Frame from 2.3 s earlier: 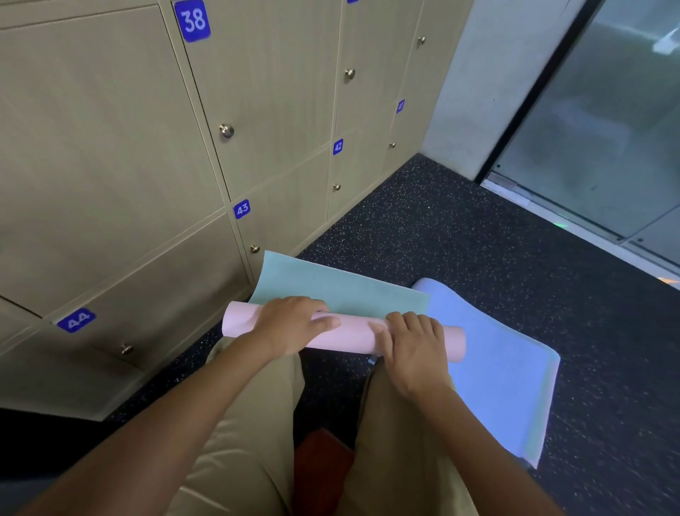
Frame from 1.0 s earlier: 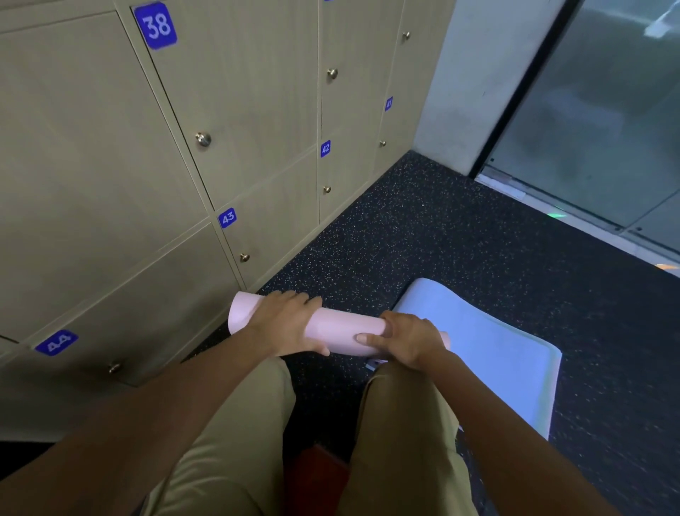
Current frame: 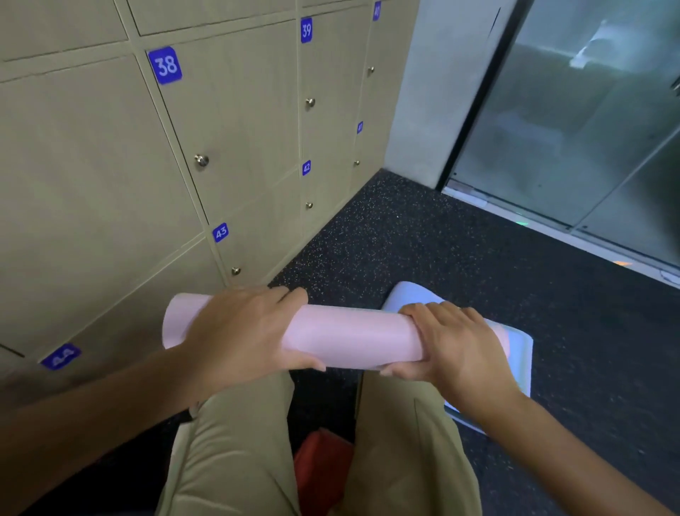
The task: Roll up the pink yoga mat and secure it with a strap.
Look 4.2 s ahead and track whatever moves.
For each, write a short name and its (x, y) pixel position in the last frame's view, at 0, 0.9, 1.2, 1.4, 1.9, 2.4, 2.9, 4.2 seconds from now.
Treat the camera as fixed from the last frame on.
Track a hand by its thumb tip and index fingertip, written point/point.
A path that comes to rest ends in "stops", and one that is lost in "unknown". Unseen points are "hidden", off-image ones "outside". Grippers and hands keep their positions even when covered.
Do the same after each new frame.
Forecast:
pink yoga mat with teal underside: (340, 336) (324, 453) (326, 445) (328, 434) (331, 412) (332, 389) (334, 369) (408, 342)
left hand: (324, 370)/(292, 316) (310, 495)/(310, 434) (314, 465)/(318, 414) (314, 441)/(322, 402) (319, 440)/(330, 401) (320, 377)/(335, 360) (343, 411)/(328, 343) (416, 374)/(402, 315)
right hand: (383, 368)/(404, 324) (365, 493)/(377, 438) (365, 466)/(378, 423) (370, 440)/(378, 418) (369, 395)/(372, 386) (365, 406)/(371, 369) (372, 360)/(372, 345) (450, 293)/(505, 230)

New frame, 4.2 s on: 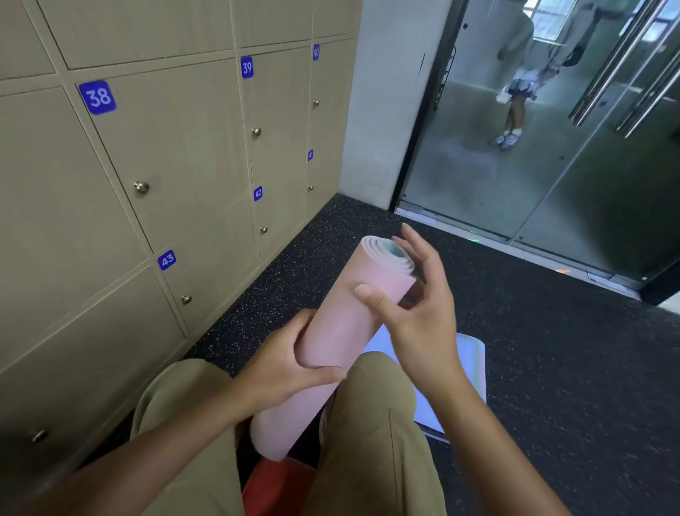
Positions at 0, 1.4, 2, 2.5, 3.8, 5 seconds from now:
pink yoga mat with teal underside: (331, 340) (402, 401) (350, 427) (358, 431) (342, 430) (365, 438)
black elastic strap: hidden hidden outside outside outside (478, 464)
left hand: (345, 371)/(332, 319) (448, 445)/(428, 379) outside/(458, 476) outside/(461, 479) outside/(457, 469) (496, 515)/(507, 449)
right hand: (360, 289)/(402, 230) (482, 418)/(493, 361) outside outside outside/(530, 480) (516, 484)/(517, 441)

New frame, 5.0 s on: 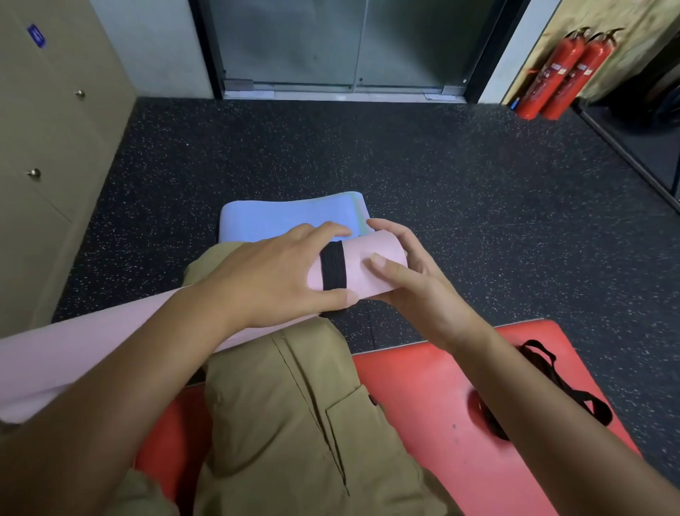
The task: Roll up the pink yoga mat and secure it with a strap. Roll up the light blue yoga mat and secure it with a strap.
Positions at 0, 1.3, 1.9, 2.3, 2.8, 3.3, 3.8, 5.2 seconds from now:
pink yoga mat with teal underside: (218, 314) (22, 177) outside outside outside outside (33, 346) (33, 346)
black elastic strap: (334, 266) (27, 145) outside outside (9, 367) (19, 359) (15, 338) hidden
light blue yoga mat with pale pink underside: (292, 219) (292, 219) (292, 219) (292, 219) (292, 219) (292, 219) (292, 219) (238, 154)
left hand: (358, 297)/(355, 236) (11, 68)/outside outside outside outside (28, 325)/(13, 321) (118, 303)/(113, 302) (213, 180)/(202, 165)
right hand: (370, 260)/(365, 226) (177, 98)/(172, 72) (105, 213)/(99, 205) (92, 255)/(92, 252) (115, 267)/(119, 263) (186, 277)/(185, 268) (213, 304)/(213, 275) (284, 151)/(277, 159)

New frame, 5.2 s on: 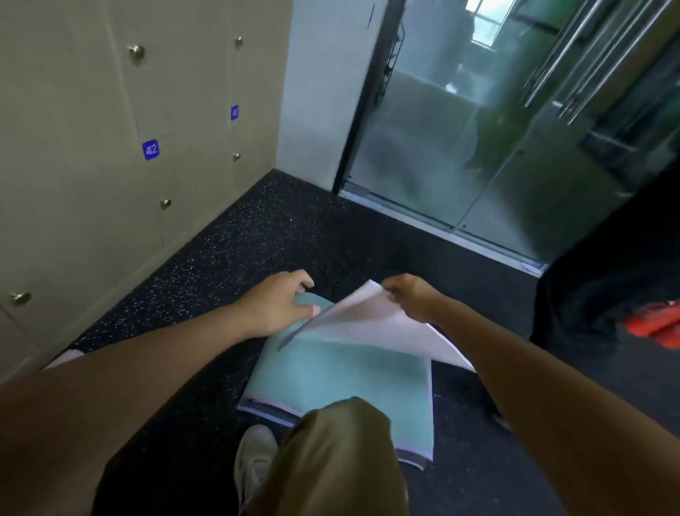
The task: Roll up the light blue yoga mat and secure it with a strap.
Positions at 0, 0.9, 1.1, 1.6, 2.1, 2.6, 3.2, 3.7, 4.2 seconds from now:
light blue yoga mat with pale pink underside: (372, 325) (327, 293) (313, 296) (239, 248) (202, 331) (148, 455) outside outside outside
left hand: (319, 310)/(313, 285) (258, 293)/(238, 302) (183, 271)/(206, 279) (86, 248)/(107, 252) outside unknown
right hand: (396, 298)/(386, 303) (310, 178)/(297, 171) (241, 166)/(248, 143) (184, 359)/(198, 347) (276, 381)/(210, 325) outside unknown

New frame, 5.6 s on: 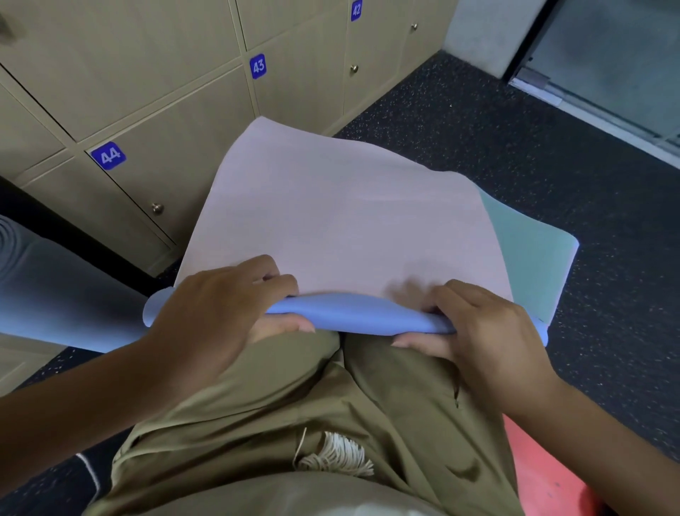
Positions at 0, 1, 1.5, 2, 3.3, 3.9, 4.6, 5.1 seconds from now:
light blue yoga mat with pale pink underside: (345, 266) (341, 241) (341, 231) (342, 234) (355, 207) (354, 198) (360, 184) (358, 175)
left hand: (314, 317)/(284, 305) (321, 267)/(245, 257) (310, 241)/(295, 248) (308, 265)/(289, 246) (341, 220)/(324, 208) (339, 205)/(328, 184) (349, 183)/(342, 170) (351, 174)/(337, 167)
right hand: (398, 337)/(434, 319) (395, 279)/(443, 273) (396, 262)/(415, 253) (394, 242)/(421, 247) (402, 204)/(417, 208) (384, 179)/(399, 204) (383, 197)/(398, 181) (383, 161)/(389, 174)

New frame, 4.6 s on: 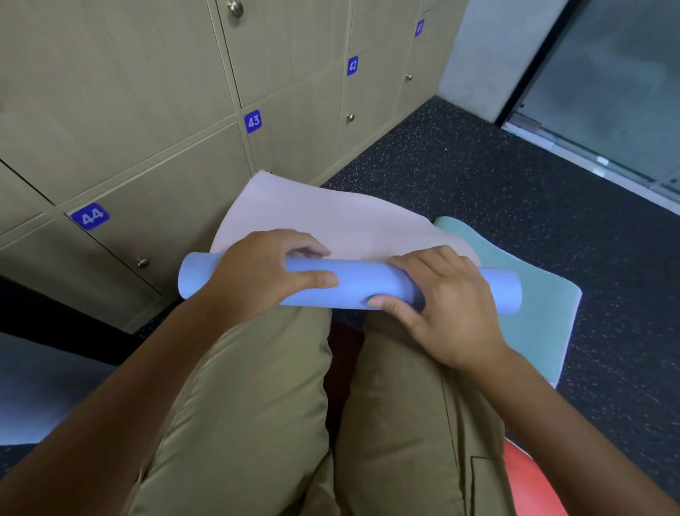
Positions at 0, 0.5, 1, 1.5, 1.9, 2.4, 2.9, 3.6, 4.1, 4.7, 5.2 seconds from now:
light blue yoga mat with pale pink underside: (351, 275) (349, 263) (354, 248) (347, 238) (355, 228) (357, 224) (367, 202) (424, 254) outside outside (357, 508)
left hand: (338, 277)/(331, 258) (341, 267)/(327, 250) (352, 236)/(332, 239) (347, 266)/(326, 215) (354, 241)/(339, 218) (344, 246)/(324, 201) (355, 215)/(323, 174) (409, 296)/(327, 195) outside/(291, 468) outside outside/(332, 461)
right hand: (376, 293)/(393, 267) (376, 253)/(383, 257) (383, 257)/(397, 231) (374, 225)/(381, 229) (379, 258)/(394, 208) (382, 234)/(389, 220) (400, 237)/(408, 187) (515, 341)/(518, 216) outside outside outside/(418, 483)

